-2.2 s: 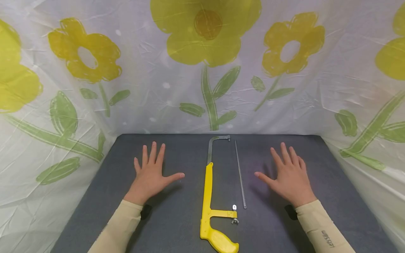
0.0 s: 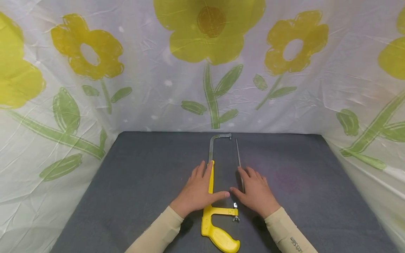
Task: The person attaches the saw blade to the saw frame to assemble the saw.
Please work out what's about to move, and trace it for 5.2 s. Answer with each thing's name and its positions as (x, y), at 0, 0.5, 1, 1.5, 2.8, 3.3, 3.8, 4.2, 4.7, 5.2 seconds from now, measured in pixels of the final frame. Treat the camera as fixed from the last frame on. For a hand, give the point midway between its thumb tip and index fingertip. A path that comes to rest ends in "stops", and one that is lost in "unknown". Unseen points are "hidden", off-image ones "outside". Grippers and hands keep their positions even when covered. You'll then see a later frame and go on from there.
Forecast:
left hand: (216, 176) (214, 178) (211, 182) (208, 185) stops
right hand: (231, 178) (233, 179) (237, 181) (239, 185) (240, 185) (240, 185) (239, 185) (239, 184) (237, 181) (234, 179)

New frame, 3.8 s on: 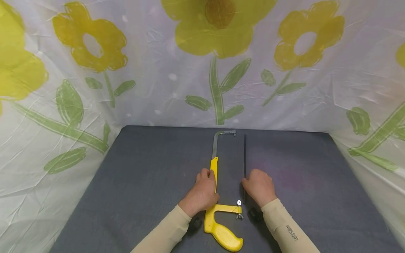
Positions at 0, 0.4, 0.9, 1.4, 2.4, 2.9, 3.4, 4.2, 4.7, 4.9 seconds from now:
right hand: (244, 183) (243, 182) (242, 178) (238, 176) (236, 177) (235, 177) (235, 178) (238, 192) (239, 212) (240, 213)

